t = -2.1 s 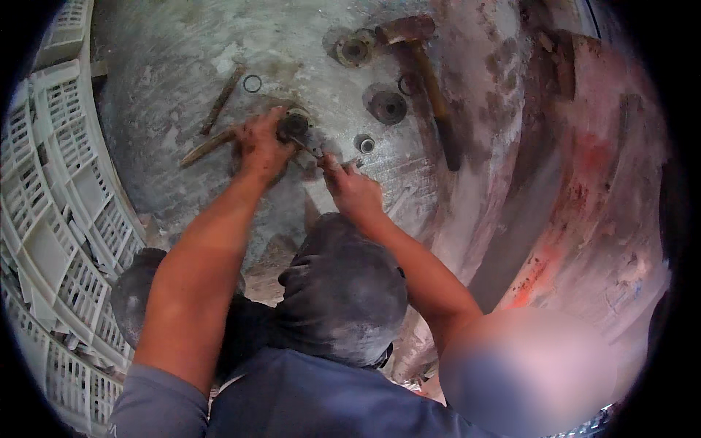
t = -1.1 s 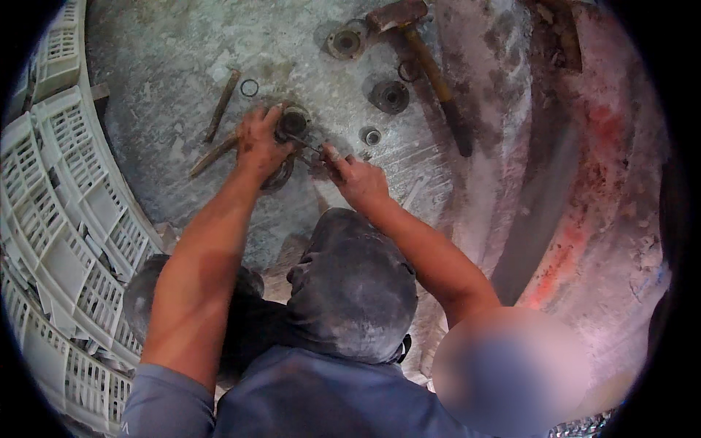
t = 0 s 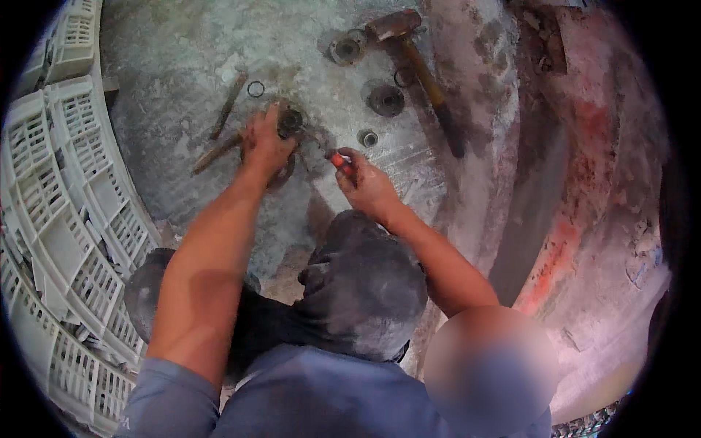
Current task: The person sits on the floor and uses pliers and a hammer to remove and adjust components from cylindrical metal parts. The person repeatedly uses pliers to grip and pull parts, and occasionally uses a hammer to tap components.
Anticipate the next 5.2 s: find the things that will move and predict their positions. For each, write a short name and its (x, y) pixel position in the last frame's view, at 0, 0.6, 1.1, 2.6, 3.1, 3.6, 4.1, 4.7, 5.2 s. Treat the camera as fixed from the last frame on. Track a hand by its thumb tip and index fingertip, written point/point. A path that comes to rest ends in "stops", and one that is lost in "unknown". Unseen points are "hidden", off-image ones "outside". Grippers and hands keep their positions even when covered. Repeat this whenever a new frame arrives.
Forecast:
screwdriver with orange and black handle: (335, 158) (326, 152) (323, 154) (234, 95) (265, 80) (282, 86) (282, 83) (286, 76) (292, 78)
sledgehammer with yellow handle: (421, 68) (421, 68) (421, 68) (408, 70) (416, 129) (422, 149) (419, 149) stops
left hand: (294, 139)/(278, 109) (291, 139)/(273, 110) (291, 139)/(274, 113) (253, 90)/(255, 96) (288, 95)/(282, 87) (299, 103)/(296, 95) stops
right hand: (339, 174)/(344, 155) (327, 173)/(333, 145) (322, 174)/(328, 147) (412, 119)/(427, 107) (421, 185)/(414, 182) (404, 187)/(405, 190) (400, 183)/(399, 186) (395, 184)/(395, 186) (394, 180)/(393, 185)

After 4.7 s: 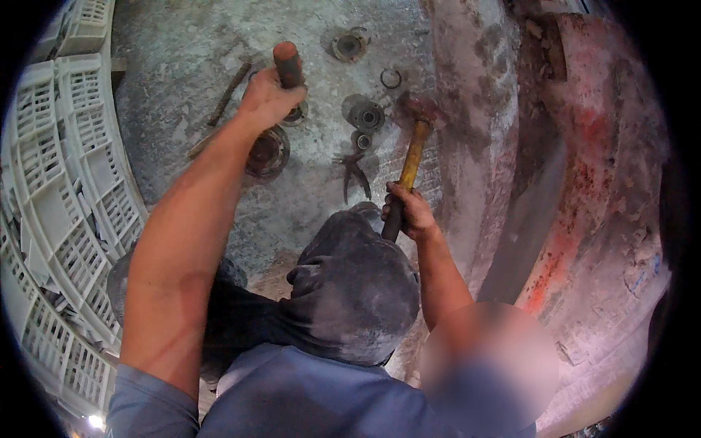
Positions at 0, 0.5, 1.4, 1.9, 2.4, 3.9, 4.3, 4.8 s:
screwdriver with orange and black handle: (289, 69) (295, 72) (301, 68) (318, 76) (309, 81) outside (269, 70) (291, 81)
sledgehammer with yellow handle: (415, 151) (414, 150) (415, 151) (461, 105) (408, 126) (417, 184) stops
cylindrical flanged metal part: (296, 112) (296, 112) (296, 112) hidden hidden (337, 143) (304, 123) (311, 125)
left hand: (299, 91)/(294, 84) (302, 94)/(295, 87) (307, 95)/(300, 84) (315, 98)/(311, 83) (298, 101)/(293, 91) outside (290, 87)/(289, 79) (307, 101)/(305, 100)
right hand: (391, 184)/(391, 187) (390, 181)/(389, 186) (408, 151)/(400, 152) (424, 138)/(438, 126) (391, 162)/(404, 147) (313, 163)/(335, 121) (295, 148)/(308, 102) (403, 175)/(424, 161)

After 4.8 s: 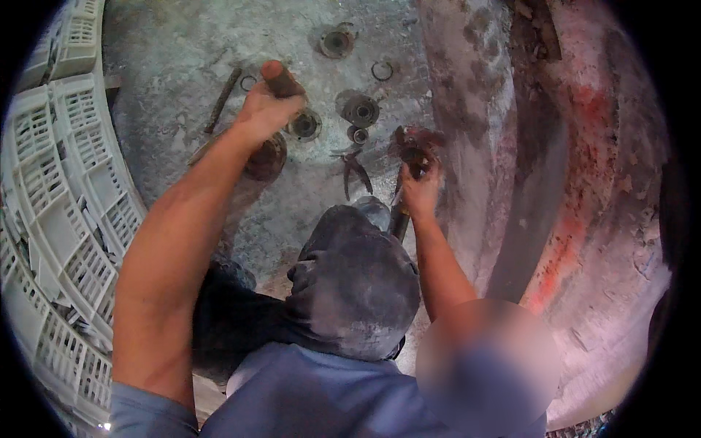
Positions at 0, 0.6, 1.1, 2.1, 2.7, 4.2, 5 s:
screwdriver with orange and black handle: (282, 82) (287, 84) (285, 84) (348, 166) (341, 161) (346, 155) (345, 143)
left hand: (299, 101)/(297, 100) (302, 102)/(300, 99) (305, 100)/(301, 92) (307, 147)/(294, 110) (319, 139)/(300, 114) (307, 143)/(297, 111) (308, 146)/(300, 111)
right hand: (403, 167)/(424, 151) (404, 179)/(420, 170) (405, 179)/(423, 166) (348, 186)/(350, 163) (340, 181)/(343, 156) (350, 173)/(349, 151) (353, 157)/(354, 146)

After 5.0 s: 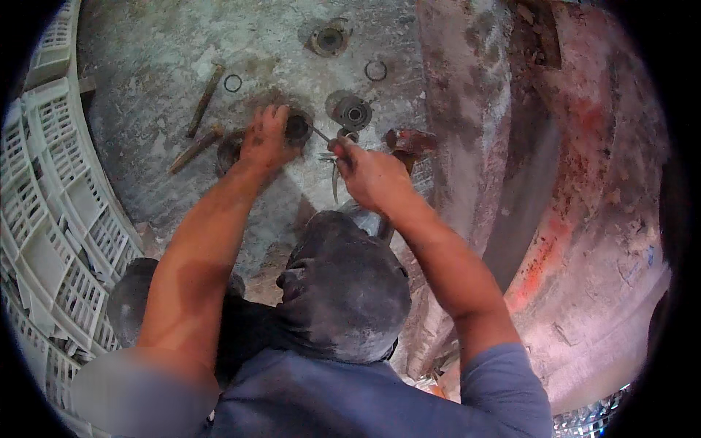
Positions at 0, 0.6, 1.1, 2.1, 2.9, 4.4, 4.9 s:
screwdriver with orange and black handle: (336, 147) (341, 130) (340, 137) (329, 146) (321, 153) (335, 123) (330, 118)
right hand: (345, 162)/(345, 149) (353, 140)/(351, 136) (348, 149)/(354, 142) (326, 168)/(332, 153) (319, 175)/(324, 161) (348, 129)/(341, 125) (347, 124)/(348, 127)

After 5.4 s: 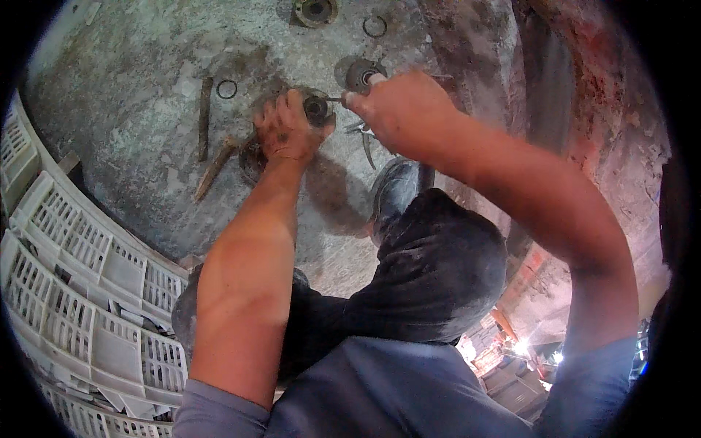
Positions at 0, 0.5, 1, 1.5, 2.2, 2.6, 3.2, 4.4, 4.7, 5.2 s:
screwdriver with orange and black handle: (348, 100) (344, 95) (325, 85) (330, 76) (369, 116) (366, 103) (361, 93) (362, 88) (365, 95) (371, 107)
left hand: (328, 124)/(295, 99) (326, 126)/(299, 101) (326, 123)/(299, 101) (325, 124)/(297, 100) (324, 119)/(290, 88) (332, 118)/(288, 84) (329, 120)/(293, 92) (327, 120)/(295, 97) (329, 121)/(293, 96) (323, 119)/(284, 97)
right hand: (373, 112)/(375, 109) (362, 108)/(354, 101) (342, 78)/(345, 74) (342, 68)/(345, 64) (379, 127)/(374, 117) (371, 106)/(372, 98) (376, 93)/(377, 87) (364, 93)/(373, 87) (369, 101)/(373, 94) (371, 112)/(377, 110)

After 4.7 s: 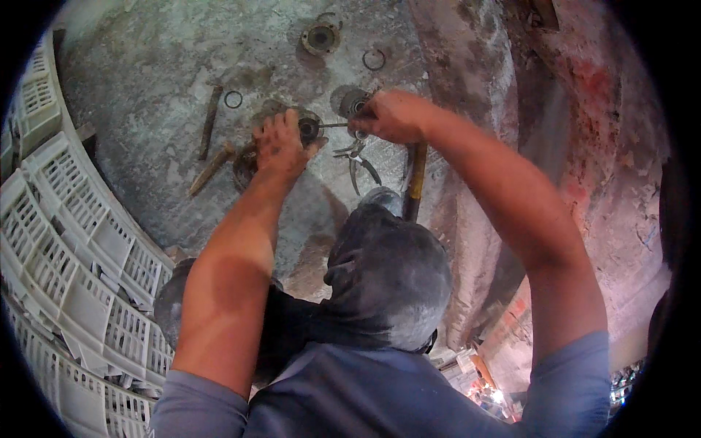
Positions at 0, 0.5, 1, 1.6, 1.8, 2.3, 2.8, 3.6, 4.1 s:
screwdriver with orange and black handle: (353, 123) (358, 134) (356, 140) (357, 150) (357, 135) hidden hidden (339, 204) (339, 204)
left hand: (322, 144)/(293, 116) (317, 141)/(285, 116) (313, 146)/(286, 130) (313, 144)/(286, 115) (318, 142)/(287, 113) (320, 141)/(291, 114) (321, 144)/(294, 112) (317, 142)/(289, 118) (315, 141)/(284, 114)
right hand: (355, 128)/(363, 123) (357, 139)/(365, 138) (359, 143)/(361, 141) (364, 164)/(365, 152) (370, 146)/(371, 138) (334, 128)/(338, 123) (350, 122)/(349, 117) (361, 184)/(371, 169) (374, 177)/(379, 154)

